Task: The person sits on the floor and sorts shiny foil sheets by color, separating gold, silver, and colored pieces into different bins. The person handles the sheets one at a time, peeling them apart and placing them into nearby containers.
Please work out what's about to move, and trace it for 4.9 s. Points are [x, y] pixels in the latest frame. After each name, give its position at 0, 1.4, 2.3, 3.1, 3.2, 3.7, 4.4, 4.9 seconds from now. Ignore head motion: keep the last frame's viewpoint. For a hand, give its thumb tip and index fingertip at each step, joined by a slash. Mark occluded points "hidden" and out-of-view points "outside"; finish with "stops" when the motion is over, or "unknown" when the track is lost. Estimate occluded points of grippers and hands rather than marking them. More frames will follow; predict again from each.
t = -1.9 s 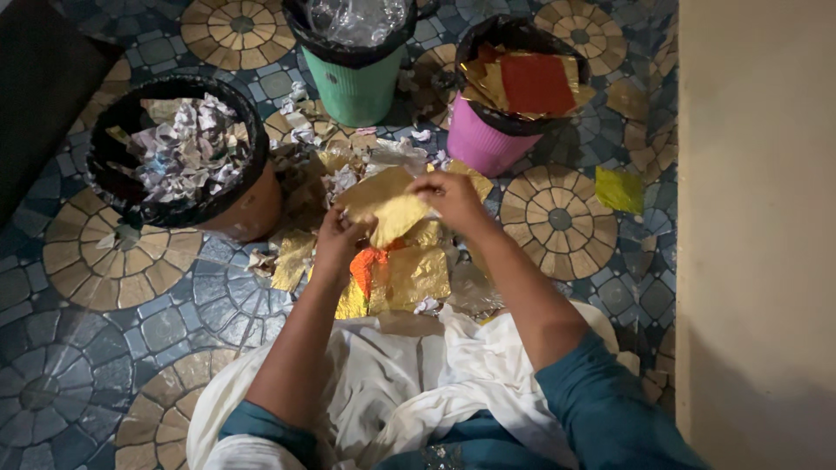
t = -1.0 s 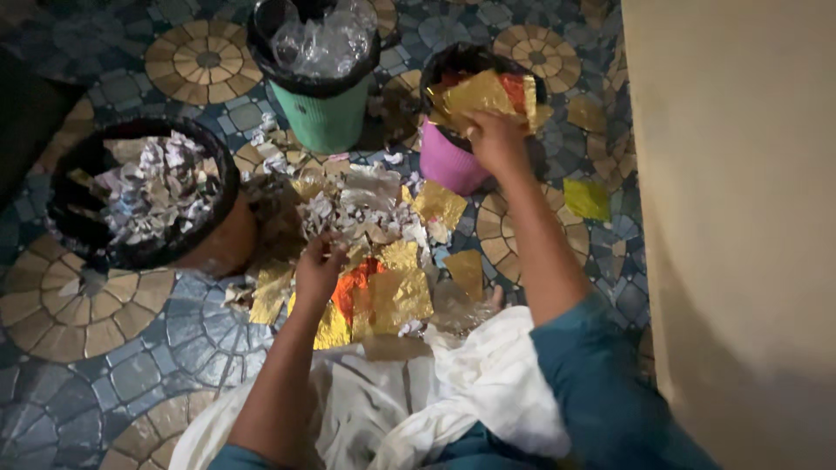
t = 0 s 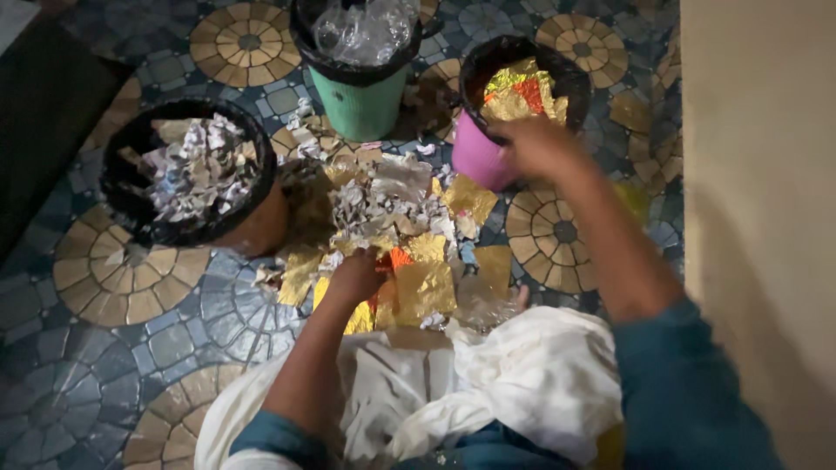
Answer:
bunch of red and gold foil sheets: [389, 265] [347, 259] [388, 265] [392, 256] [392, 258] [383, 268] [351, 258] [345, 256]
left hand: [387, 277]/[378, 245] [335, 272]/[333, 266] [363, 275]/[365, 263] [346, 255]/[353, 258] [342, 260]/[360, 259] [365, 269]/[370, 266] [336, 265]/[334, 269] [329, 264]/[330, 268]
right hand: [504, 158]/[492, 132] [442, 223]/[446, 220] [406, 242]/[414, 239] [423, 234]/[425, 218] [419, 238]/[419, 222] [407, 243]/[401, 233] [447, 223]/[445, 216] [395, 289]/[393, 284]

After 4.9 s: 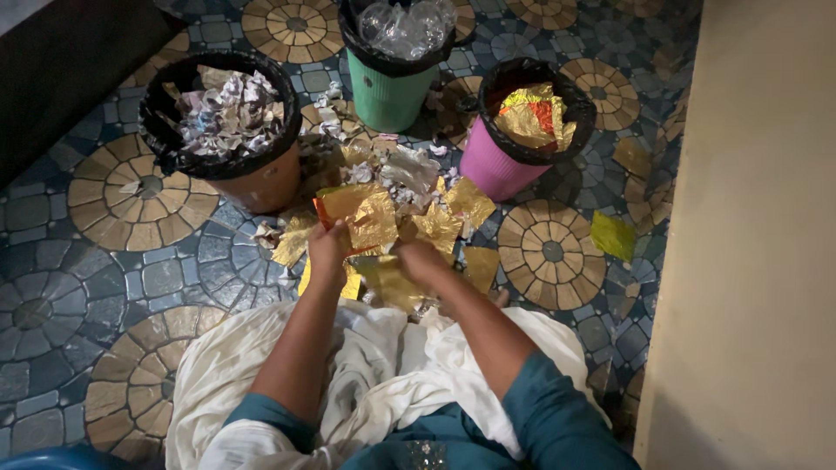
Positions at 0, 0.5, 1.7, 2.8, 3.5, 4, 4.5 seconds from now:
bunch of red and gold foil sheets: [357, 219] [339, 209] [396, 228] [534, 130] [523, 134] hidden hidden
bunch of crinkled gold foil sheets: hidden hidden hidden [407, 233] [404, 232] [395, 237] [361, 224]
left hand: [341, 223]/[342, 225] [323, 218]/[326, 217] [380, 231]/[383, 222] [374, 227]/[373, 216] [373, 234]/[375, 227] [382, 239]/[382, 229] [352, 232]/[355, 219]
right hand: [396, 259]/[395, 256] [419, 220]/[410, 198] [408, 225]/[429, 191] [531, 172]/[549, 146] [427, 218]/[423, 197] [419, 228]/[410, 219] [437, 242]/[431, 235]

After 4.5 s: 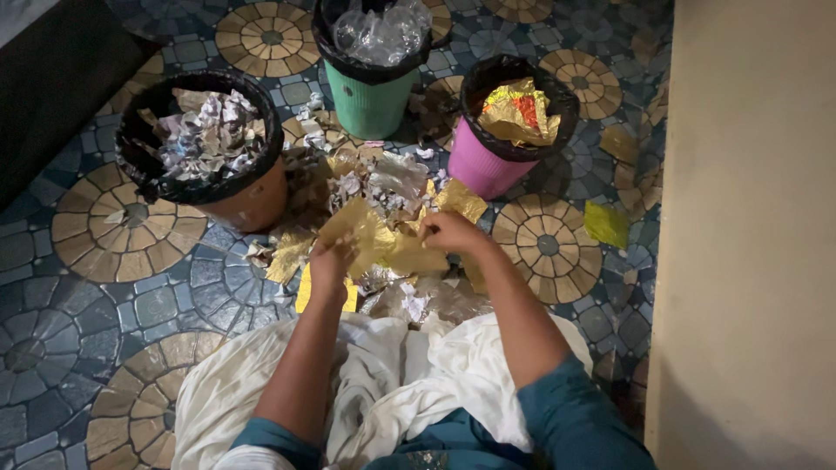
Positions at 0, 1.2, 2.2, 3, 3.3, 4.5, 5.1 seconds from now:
bunch of crinkled gold foil sheets: [350, 234] [353, 225] [385, 234] [384, 237] [451, 167] [512, 127] [512, 127]
left hand: [343, 242]/[344, 228] [333, 231]/[339, 234] [349, 224]/[372, 232] [372, 242]/[373, 242] [364, 243]/[361, 229] [358, 239]/[346, 225] [364, 241]/[356, 227]
right hand: [429, 244]/[423, 237] [441, 239]/[439, 217] [403, 232]/[394, 211] [404, 237]/[394, 218] [471, 184]/[472, 172] [415, 274]/[395, 251] [453, 265]/[446, 224]

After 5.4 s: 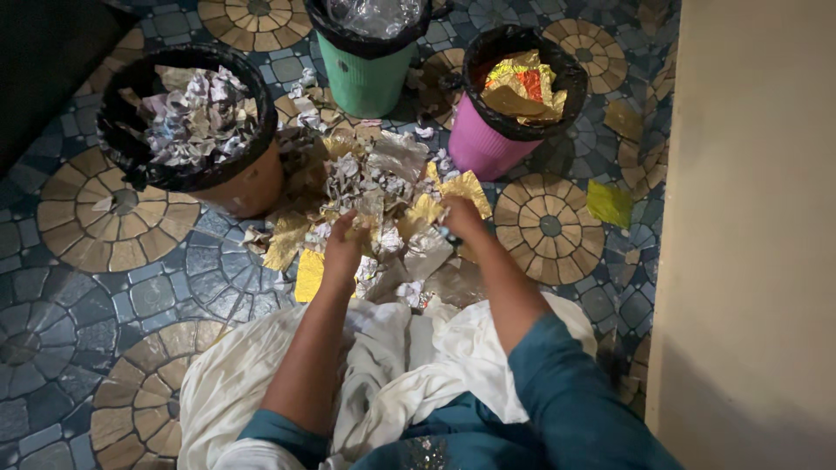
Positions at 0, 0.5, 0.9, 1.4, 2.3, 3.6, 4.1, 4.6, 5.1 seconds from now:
crumpled blue and white paper wad: hidden [394, 226] [383, 225] [398, 264] [206, 135] stops
bunch of green and gold foil sheets: hidden hidden hidden [352, 241] hidden [389, 232] [375, 233] [370, 218] [379, 205]
left hand: [366, 229]/[355, 214] [369, 221]/[386, 211] [377, 233]/[377, 213] [407, 275]/[406, 276] [347, 240]/[328, 200] [350, 227]/[364, 223] [368, 231]/[362, 227] [357, 234]/[355, 232] [347, 220]/[366, 211]
right hand: [439, 219]/[439, 204] [398, 237]/[383, 211] [395, 234]/[371, 223] [423, 202]/[416, 195] [426, 205]/[424, 184] [428, 226]/[393, 208] [437, 208]/[432, 204] [407, 233]/[385, 223] [392, 244]/[370, 228]

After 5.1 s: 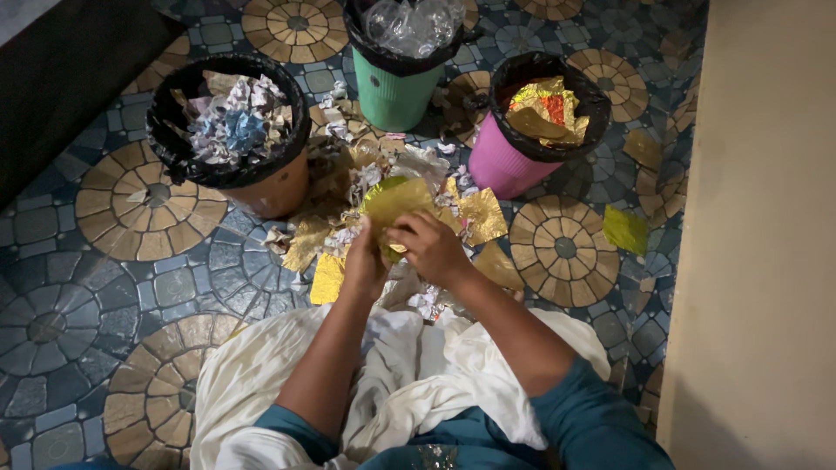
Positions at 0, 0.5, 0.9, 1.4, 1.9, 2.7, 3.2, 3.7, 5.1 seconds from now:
bunch of green and gold foil sheets: [397, 209] [379, 219] [384, 220] [389, 225] [409, 233] [428, 201] [571, 109] [556, 112] [556, 112]
left hand: [366, 221]/[384, 214] [357, 219]/[366, 235] [361, 222]/[369, 227] [372, 229]/[377, 229] [374, 223]/[391, 230] [374, 233]/[367, 215] [371, 230]/[364, 214] [367, 226]/[359, 211] [424, 250]/[407, 219]
right hand: [408, 247]/[389, 230] [465, 190]/[469, 182] [477, 235]/[478, 221] [472, 184]/[478, 173] [415, 212]/[415, 189] [456, 193]/[450, 185] [546, 161]/[578, 129] [445, 196]/[447, 189] [428, 239]/[424, 218]

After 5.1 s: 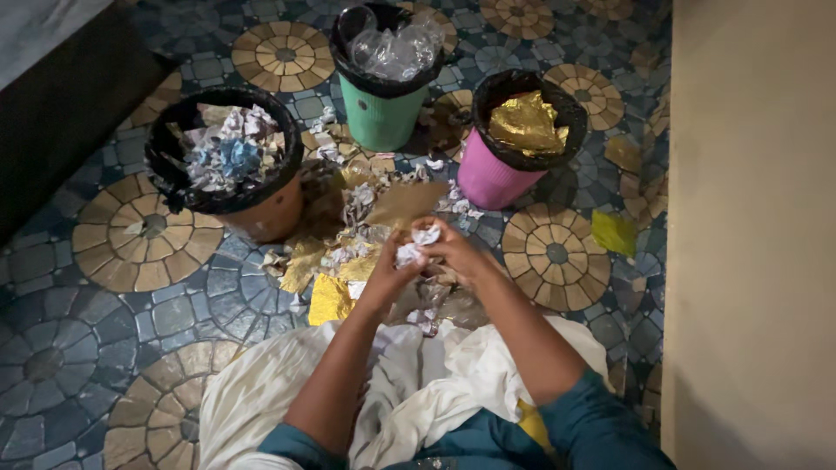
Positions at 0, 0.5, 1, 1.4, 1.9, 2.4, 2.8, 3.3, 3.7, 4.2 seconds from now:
handful of crumpled white paper: [415, 245] [401, 249] [388, 241] [399, 245] [380, 247] [386, 244] [379, 241] [365, 287] [343, 358] [227, 136]
square gold foil sheet: hidden [478, 231] [533, 261] stops
small pale scrap strip: hidden hidden hidden [419, 242] [409, 249] [428, 233] [457, 223] [456, 223] [459, 213] [454, 214]
left hand: [419, 261]/[401, 231] [408, 266]/[405, 242] [382, 253]/[391, 239] [396, 251]/[399, 228] [385, 246]/[386, 232] [388, 242]/[391, 228] [390, 238]/[396, 234] [362, 271]/[376, 271] [353, 354]/[341, 367] [255, 213]/[216, 186]
right hand: [423, 250]/[418, 230] [406, 254]/[402, 244] [421, 242]/[414, 222] [408, 256]/[396, 233] [411, 248]/[408, 238] [439, 226]/[440, 217] [464, 218]/[465, 210] [463, 221]/[464, 212] stops

